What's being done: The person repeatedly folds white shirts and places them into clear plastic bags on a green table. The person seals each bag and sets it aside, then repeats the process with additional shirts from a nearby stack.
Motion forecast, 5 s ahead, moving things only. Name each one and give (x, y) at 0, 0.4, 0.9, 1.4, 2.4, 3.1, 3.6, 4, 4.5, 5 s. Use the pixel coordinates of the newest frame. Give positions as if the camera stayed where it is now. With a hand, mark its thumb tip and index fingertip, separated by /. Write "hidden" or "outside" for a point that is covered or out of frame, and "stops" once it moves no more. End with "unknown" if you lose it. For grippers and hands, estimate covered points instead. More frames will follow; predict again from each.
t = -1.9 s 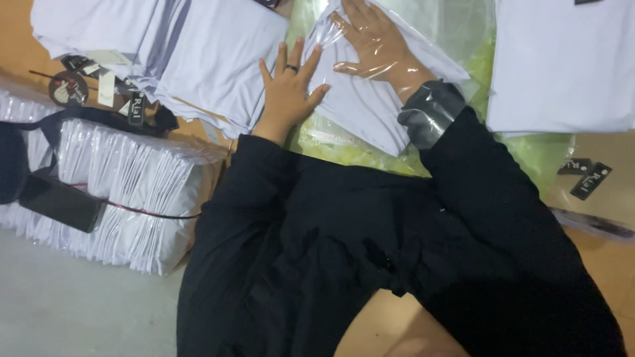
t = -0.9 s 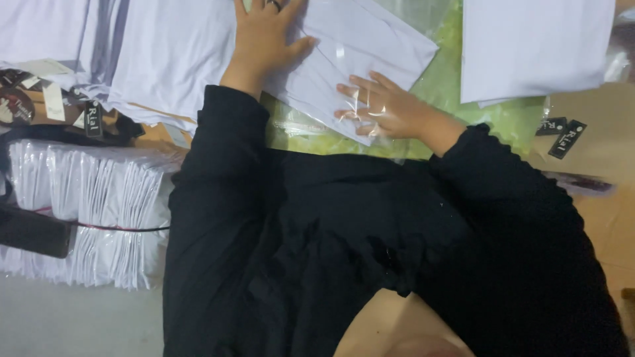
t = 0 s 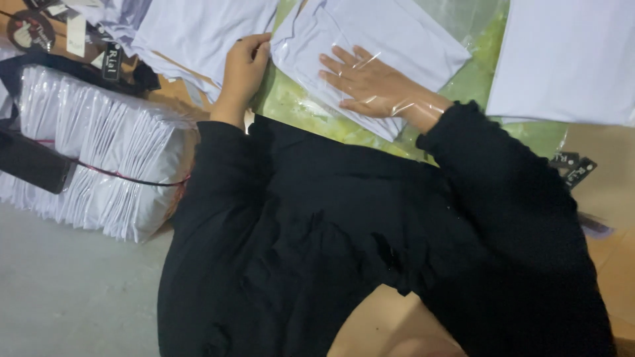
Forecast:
folded white shirt: (367, 55) (366, 55) (362, 59) (376, 62) (377, 74) (364, 69) (396, 29) (374, 23) (387, 27) (382, 36)
clear plastic bag: (369, 60) (369, 59) (366, 63) (380, 67) (379, 79) (368, 73) (396, 38) (372, 32) (385, 36) (381, 44)
left hand: (266, 45)/(270, 34) (268, 46)/(272, 37) (268, 49)/(274, 40) (317, 64)/(310, 23) (327, 81)/(311, 25) (275, 51)/(260, 54) outside (313, 67)/(304, 74) (327, 82)/(320, 85) (326, 99)/(320, 96)
right hand: (339, 103)/(321, 72) (314, 91)/(293, 68) (298, 87)/(276, 64) (340, 77)/(333, 33) (374, 154)/(355, 139) (450, 75)/(455, 70) (462, 87)/(457, 89) (433, 106)/(429, 111) (421, 112)/(421, 120) (424, 116)/(427, 126)

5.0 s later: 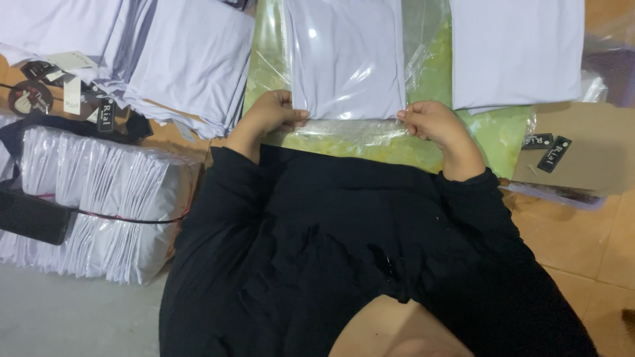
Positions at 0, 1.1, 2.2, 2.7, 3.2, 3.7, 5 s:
folded white shirt: (347, 50) (352, 48) (359, 48) stops
clear plastic bag: (347, 57) (352, 56) (358, 59) stops
left hand: (307, 112)/(301, 111) (301, 94)/(287, 66) (307, 94)/(295, 57) (311, 90)/(299, 56) (313, 92)/(302, 63) (313, 92)/(302, 63) (314, 98)/(298, 61)
right hand: (399, 113)/(404, 122) (403, 103)/(399, 116) (416, 100)/(409, 106) (413, 92)/(415, 105) (354, 124)/(352, 119) (359, 123)/(361, 123) (560, 213)/(555, 213)

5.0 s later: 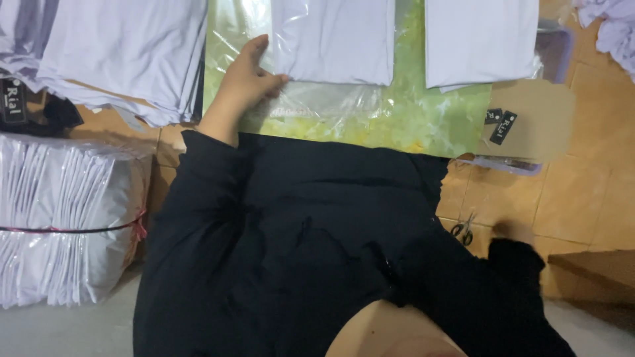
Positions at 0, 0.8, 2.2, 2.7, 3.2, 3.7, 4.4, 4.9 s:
folded white shirt: (333, 30) (326, 38) (326, 49) stops
clear plastic bag: (333, 40) (325, 47) (326, 57) (327, 56) (328, 53) stops
left hand: (284, 80)/(262, 37) (278, 100)/(259, 49) (267, 98)/(267, 97) (272, 100)/(272, 94) (270, 100)/(272, 97) (265, 82)/(262, 88) (266, 72)/(268, 84) (264, 70)/(264, 80)
right hand: (506, 183)/(502, 184) (384, 94)/(373, 77) (385, 101)/(381, 97) (378, 105)/(382, 106) (384, 104)/(381, 101) (392, 85)/(383, 95) (393, 74)/(386, 84) (392, 71)/(385, 78)

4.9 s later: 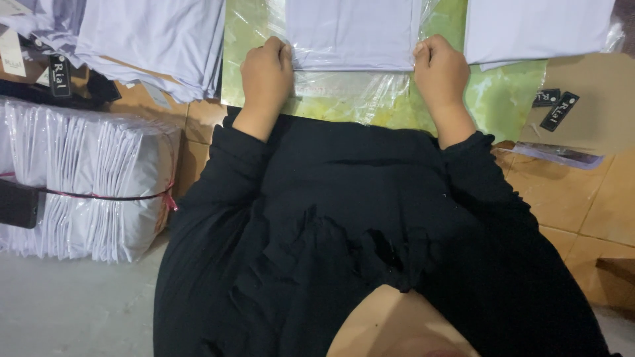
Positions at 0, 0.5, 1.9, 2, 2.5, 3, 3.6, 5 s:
folded white shirt: (353, 24) (354, 24) outside outside outside outside hidden hidden
clear plastic bag: (353, 25) (354, 24) outside outside outside outside hidden hidden
folded white shirt: (538, 25) (538, 25) (538, 25) (538, 25) (538, 25) (538, 25) (538, 25) outside
clear plastic bag: hidden hidden hidden hidden hidden hidden outside (379, 6)
left hand: (285, 47)/(284, 58) (282, 48)/(278, 37) (313, 20)/outside (319, 22)/outside (304, 19)/outside outside outside (326, 74)/(335, 49)
right hand: (426, 46)/(418, 55) (419, 42)/(435, 35) (407, 57)/(411, 37) (406, 58)/(411, 36) (418, 37)/outside outside (412, 20)/(401, 37) (542, 7)/outside

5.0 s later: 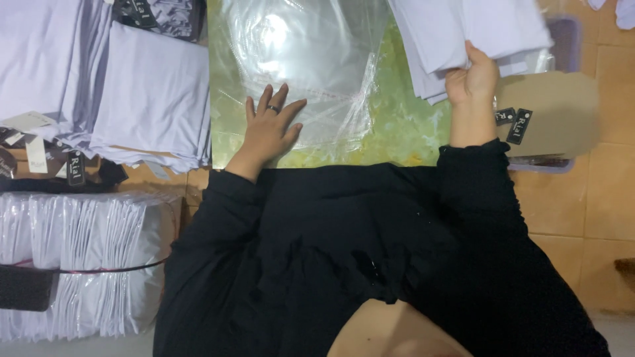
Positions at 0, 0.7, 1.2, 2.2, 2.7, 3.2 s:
folded white shirt: (474, 18) (358, 90) (340, 86) (344, 84) (400, 56) (408, 73)
clear plastic bag: (303, 64) (260, 62) (260, 62) (260, 62) (260, 62) (270, 105)
left hand: (300, 123)/(305, 103) (272, 93)/(262, 77) (291, 86)/(267, 73) (286, 46)/(283, 34) (311, 56)/(289, 8) (331, 70)/(337, 79)
right hand: (465, 43)/(469, 33) (408, 117)/(401, 134) (349, 45)/(360, 20) (305, 82)/(313, 72) (401, 19)/(390, 5) (412, 52)/(406, 40)

